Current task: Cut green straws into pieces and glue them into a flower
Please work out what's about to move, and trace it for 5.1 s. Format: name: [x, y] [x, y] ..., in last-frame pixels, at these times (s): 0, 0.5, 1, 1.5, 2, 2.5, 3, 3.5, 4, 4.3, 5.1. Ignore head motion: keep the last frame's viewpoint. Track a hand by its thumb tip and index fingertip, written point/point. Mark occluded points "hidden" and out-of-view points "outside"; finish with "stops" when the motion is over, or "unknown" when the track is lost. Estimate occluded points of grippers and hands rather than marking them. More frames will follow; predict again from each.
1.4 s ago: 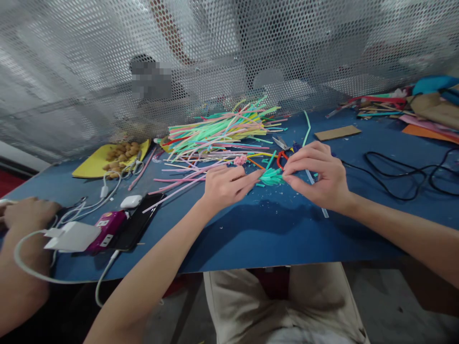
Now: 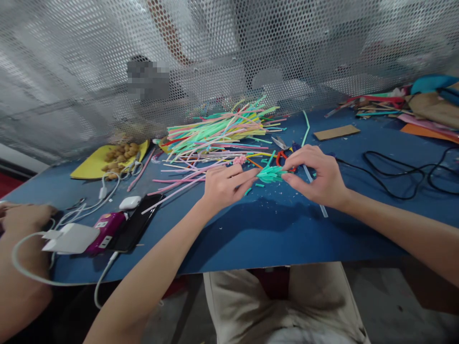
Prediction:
green straw flower: [270, 174] [270, 173] [268, 171] [266, 178] [268, 186] stops
left hand: [253, 180]/[259, 172] [254, 179]/[257, 173] [257, 179]/[257, 171] [263, 186]/[265, 170] [264, 192]/[263, 177] [266, 193]/[265, 179] [266, 193]/[265, 180] [267, 195]/[267, 180] [268, 197]/[268, 180] [269, 197]/[268, 182] [268, 194]/[266, 178]
right hand: [284, 175]/[285, 175] [285, 173]/[285, 175] [282, 173]/[284, 175] [277, 182]/[282, 182] [279, 182]/[273, 178] [279, 182]/[277, 182] [279, 181]/[279, 183] [281, 182]/[280, 183] [283, 185]/[279, 184] [282, 188]/[279, 186] [284, 177]/[279, 175]

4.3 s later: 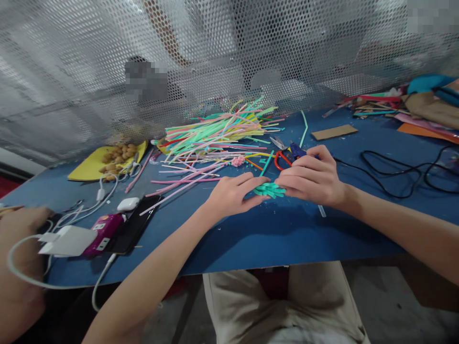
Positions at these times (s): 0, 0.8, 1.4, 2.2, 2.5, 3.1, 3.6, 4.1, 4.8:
green straw flower: [270, 190] [269, 187] [265, 173] [265, 169] [265, 170] [267, 170] [270, 173] [247, 150] [252, 153]
left hand: [267, 198]/[267, 182] [266, 195]/[264, 178] [261, 184]/[259, 165] [256, 180]/[255, 166] [254, 179]/[255, 168] [251, 176]/[255, 165] [252, 178]/[259, 166] [234, 160]/[239, 166] [238, 163]/[242, 160]
right hand: [280, 189]/[277, 186] [282, 177]/[277, 175] [279, 173]/[280, 178] [279, 166]/[287, 183] [278, 171]/[289, 184] [278, 183]/[285, 182] [281, 183]/[278, 186] [293, 155]/[289, 158] [264, 200]/[255, 189]

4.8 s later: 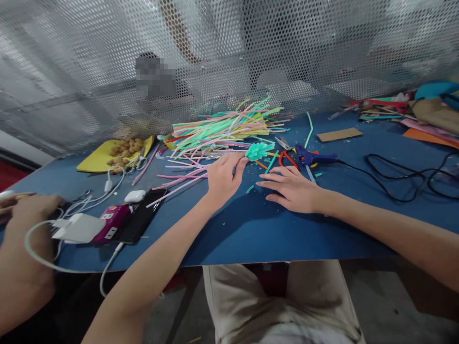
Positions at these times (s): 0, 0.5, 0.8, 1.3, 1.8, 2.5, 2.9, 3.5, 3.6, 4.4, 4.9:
green straw flower: [258, 151] [259, 155] [272, 169] [276, 179] [262, 162] [232, 144] [232, 150] [232, 154] [232, 154] [233, 153] [248, 146]
blue hot glue gun: [307, 157] [307, 157] [307, 157] [307, 157] [307, 157] [301, 135] [301, 154] [304, 154] [305, 154] [305, 155] [301, 149]
left hand: [245, 160]/[248, 157] [251, 165]/[252, 162] [259, 175]/[259, 171] [265, 182]/[264, 179] [260, 171]/[245, 180] [245, 156]/[241, 162] [244, 158]/[241, 165] [249, 161]/[248, 161] [249, 161]/[247, 161] [250, 161]/[249, 161] [254, 164]/[243, 174]
right hand: [268, 197]/[259, 186] [274, 190]/[268, 191] [277, 182]/[273, 181] [274, 184]/[286, 168] [289, 167]/[287, 163] [308, 150]/[305, 139] [301, 158]/[293, 174] [302, 160]/[300, 178] [303, 160]/[301, 178] [302, 162]/[303, 181] [302, 158]/[301, 150]

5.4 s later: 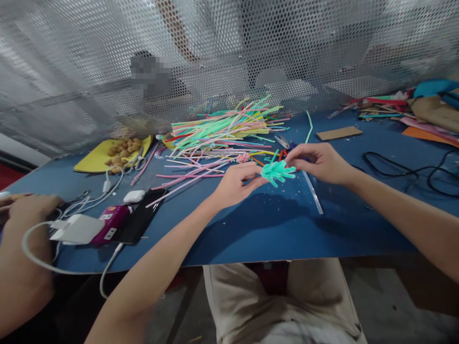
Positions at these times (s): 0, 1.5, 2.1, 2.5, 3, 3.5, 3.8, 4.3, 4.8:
green straw flower: [277, 172] [279, 161] [273, 164] [273, 165] [273, 166] [273, 169] stops
short green straw piece: hidden hidden [294, 149] [297, 149] [297, 149] [300, 152] [297, 156] [282, 168] hidden
left hand: [269, 181]/[263, 184] [264, 175]/[265, 172] [256, 171]/[259, 166] [256, 171]/[260, 166] [256, 173]/[265, 161] [258, 175]/[264, 165] [259, 175]/[262, 168] stops
right hand: [290, 164]/[286, 164] [279, 179]/[274, 174] [298, 146]/[298, 147] [301, 147]/[302, 146] [302, 147]/[303, 146] [306, 150]/[306, 148] [303, 157]/[302, 156] [286, 170]/[285, 171] [284, 168]/[285, 168]

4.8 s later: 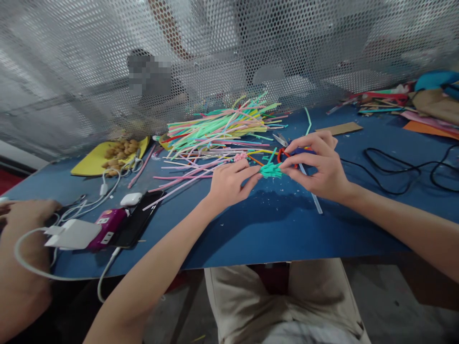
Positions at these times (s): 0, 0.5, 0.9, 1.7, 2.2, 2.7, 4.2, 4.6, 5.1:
green straw flower: [271, 170] [270, 169] [271, 170] [272, 182] [272, 181] [276, 187] [275, 188] [275, 187] [270, 179]
left hand: [260, 176]/[260, 170] [258, 175]/[259, 170] [259, 174]/[256, 179] [260, 180]/[254, 187] [258, 182]/[254, 182] [262, 186]/[259, 186] [263, 185]/[260, 187] [263, 185]/[260, 187] [258, 181]/[257, 181]
right hand: [282, 168]/[283, 168] [284, 166]/[282, 167] [289, 161]/[285, 164] [284, 178]/[282, 176] [283, 175]/[280, 175] [286, 170]/[280, 176] [285, 179]/[280, 180] stops

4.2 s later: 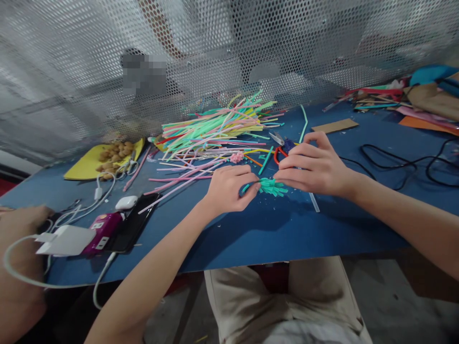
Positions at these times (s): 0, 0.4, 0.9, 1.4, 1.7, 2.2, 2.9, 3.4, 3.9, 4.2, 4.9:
green straw flower: [272, 187] [271, 187] [266, 179] [266, 175] [265, 174] [265, 174] [267, 173] [266, 173] [267, 171] [267, 170] [266, 165]
left hand: [259, 185]/[256, 187] [259, 185]/[256, 187] [254, 181]/[253, 181] [254, 179]/[252, 177] [254, 179]/[253, 176] [251, 179]/[253, 172] [250, 178]/[253, 171] [252, 179]/[253, 171] [251, 178]/[253, 172] [250, 175]/[250, 172] [254, 174]/[253, 167]
right hand: [281, 179]/[276, 179] [279, 179]/[279, 178] [281, 180]/[279, 178] [280, 180]/[277, 173] [280, 175]/[278, 173] [282, 175]/[283, 175] [284, 173]/[285, 171] [283, 174]/[285, 174] [284, 175]/[283, 170] [283, 172]/[283, 168] [284, 162]/[288, 165]

